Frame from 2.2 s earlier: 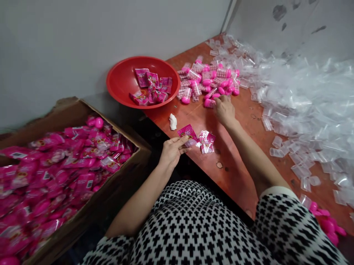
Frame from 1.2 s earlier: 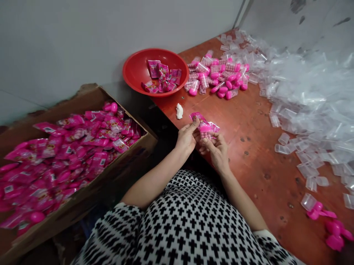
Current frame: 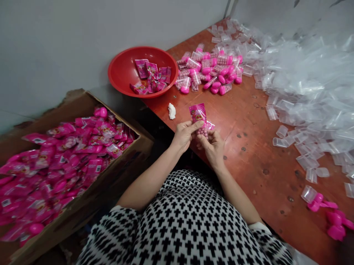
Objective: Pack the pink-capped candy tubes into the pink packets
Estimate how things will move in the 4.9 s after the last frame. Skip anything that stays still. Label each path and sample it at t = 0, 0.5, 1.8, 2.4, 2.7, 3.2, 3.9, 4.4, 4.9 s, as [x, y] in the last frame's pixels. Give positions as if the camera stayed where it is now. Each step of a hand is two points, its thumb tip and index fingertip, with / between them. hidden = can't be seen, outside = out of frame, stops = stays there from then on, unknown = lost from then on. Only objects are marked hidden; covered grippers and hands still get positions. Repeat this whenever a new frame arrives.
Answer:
pink foil packet: hidden hidden hidden [203, 133] [198, 145] [202, 143] [206, 136] [201, 131] [193, 125]
pink-capped candy tube: hidden hidden hidden hidden hidden hidden hidden [226, 90] [215, 128]
left hand: [205, 122]/[203, 127] [210, 127]/[206, 133] [205, 133]/[207, 126] [204, 132]/[204, 122] [194, 138]/[194, 128] [198, 149]/[200, 144] [208, 136]/[207, 138] [202, 131]/[199, 135] [191, 118]/[190, 121]
right hand: [199, 135]/[203, 134] [202, 136]/[206, 135] [220, 131]/[219, 137] [210, 124]/[213, 120] [215, 131]/[216, 130] [206, 143]/[208, 140] [209, 131]/[209, 123] [228, 89]/[225, 87] [214, 128]/[216, 126]

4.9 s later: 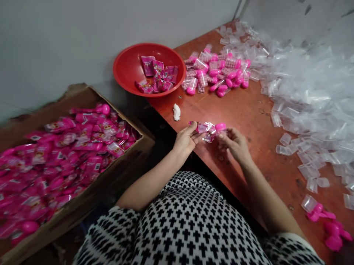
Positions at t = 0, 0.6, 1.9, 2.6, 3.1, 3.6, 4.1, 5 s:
pink foil packet: [199, 128] [202, 130] [210, 126] [212, 128] [213, 127] [210, 131] [210, 136] hidden
pink-capped candy tube: [221, 132] [216, 141] [212, 143] [212, 143] [213, 142] [212, 145] [212, 147] hidden
left hand: [197, 121]/[196, 124] [205, 126]/[202, 129] [217, 134]/[213, 139] [219, 139]/[215, 146] [216, 136]/[213, 140] [213, 139]/[211, 143] [216, 144]/[214, 147] [211, 135]/[214, 130]
right hand: [221, 133]/[222, 130] [215, 147]/[217, 141] [212, 146]/[215, 144] [212, 146]/[215, 146] [212, 147]/[216, 146] [212, 147]/[214, 146] [213, 149]/[216, 147] [225, 142]/[224, 146]

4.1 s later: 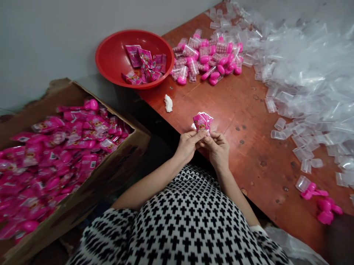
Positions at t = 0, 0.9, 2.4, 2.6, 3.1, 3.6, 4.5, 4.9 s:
pink foil packet: hidden [203, 120] [189, 124] [187, 120] [181, 121] [179, 118] [187, 116] [190, 114]
pink-capped candy tube: hidden hidden [211, 89] [210, 104] [207, 106] [200, 119] [200, 122] [199, 126]
left hand: [208, 131]/[207, 135] [204, 125]/[207, 119] [191, 119]/[187, 126] [189, 120]/[188, 124] [182, 119]/[180, 122] [178, 115]/[178, 117] [191, 114]/[191, 117] [193, 116]/[194, 119]
right hand: [205, 138]/[210, 135] [217, 130]/[217, 134] [208, 95]/[209, 82] [218, 109]/[221, 93] [209, 109]/[209, 108] [203, 127]/[207, 125] [202, 132]/[206, 132] [199, 133]/[205, 129]

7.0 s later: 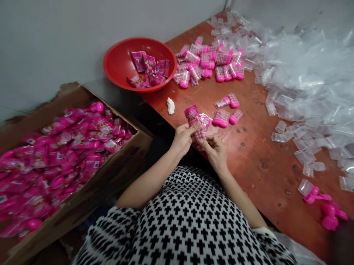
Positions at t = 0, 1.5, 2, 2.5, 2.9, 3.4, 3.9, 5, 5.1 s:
pink foil packet: [193, 116] [199, 124] [184, 131] hidden hidden hidden hidden hidden hidden
pink foil packet: hidden hidden hidden [204, 122] [206, 121] [206, 123] [204, 132] [192, 127] [191, 130]
left hand: [202, 122]/[201, 127] [203, 133]/[203, 138] [183, 136]/[185, 141] [200, 128]/[200, 118] [203, 126]/[205, 121] [174, 106]/[173, 99] [201, 128]/[202, 130] [191, 125]/[189, 127] [189, 124]/[188, 125]
right hand: [200, 140]/[202, 138] [202, 138]/[205, 141] [192, 142]/[199, 140] [207, 142]/[210, 146] [213, 131]/[216, 132] [207, 123]/[212, 117] [207, 129]/[210, 122] [224, 120]/[223, 120] [220, 130]/[217, 132]

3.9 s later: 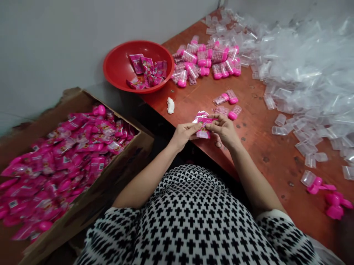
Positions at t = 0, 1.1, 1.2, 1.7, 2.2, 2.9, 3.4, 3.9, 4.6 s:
pink foil packet: [204, 128] [192, 125] [191, 127] [195, 123] [200, 120] [204, 117] [205, 120] [200, 118] [210, 117]
pink-capped candy tube: hidden [225, 109] [220, 120] [205, 137] [207, 136] [207, 136] [208, 137] [209, 135] [211, 133]
left hand: [201, 125]/[202, 126] [190, 122]/[189, 124] [189, 121]/[188, 123] [197, 120]/[197, 124] [208, 126]/[205, 130] [212, 126]/[207, 134] [213, 130]/[210, 137] [208, 125]/[206, 131] [204, 128]/[205, 125]
right hand: [206, 125]/[209, 118] [223, 116]/[222, 116] [219, 125]/[216, 128] [206, 137]/[205, 138] [207, 137]/[206, 136] [210, 134]/[205, 137] [211, 135]/[208, 139] unknown

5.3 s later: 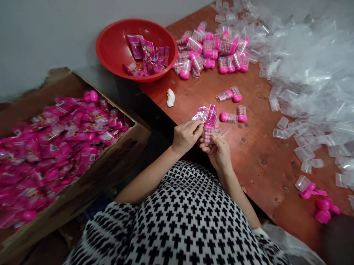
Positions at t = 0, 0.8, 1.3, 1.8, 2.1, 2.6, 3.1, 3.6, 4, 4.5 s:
pink foil packet: [211, 117] [210, 117] [211, 116] [204, 120] [203, 123] [207, 126] [210, 126] [214, 127] [219, 128] [203, 122]
pink-capped candy tube: [209, 134] [209, 134] [208, 133] [205, 137] [206, 140] [209, 142] [215, 143] [221, 140] [225, 142] [222, 139]
left hand: [202, 126]/[203, 126] [202, 127]/[203, 128] [201, 124]/[201, 127] [206, 125]/[202, 133] [204, 125]/[200, 128] [209, 127]/[200, 140] unknown
right hand: [212, 135]/[207, 135] [212, 135]/[208, 137] [212, 133]/[209, 135] [210, 137]/[207, 134] [210, 138]/[207, 138] [208, 138]/[208, 134] [215, 139]/[212, 139] [220, 122]/[220, 117] [218, 120]/[223, 116] [225, 141]/[226, 138]

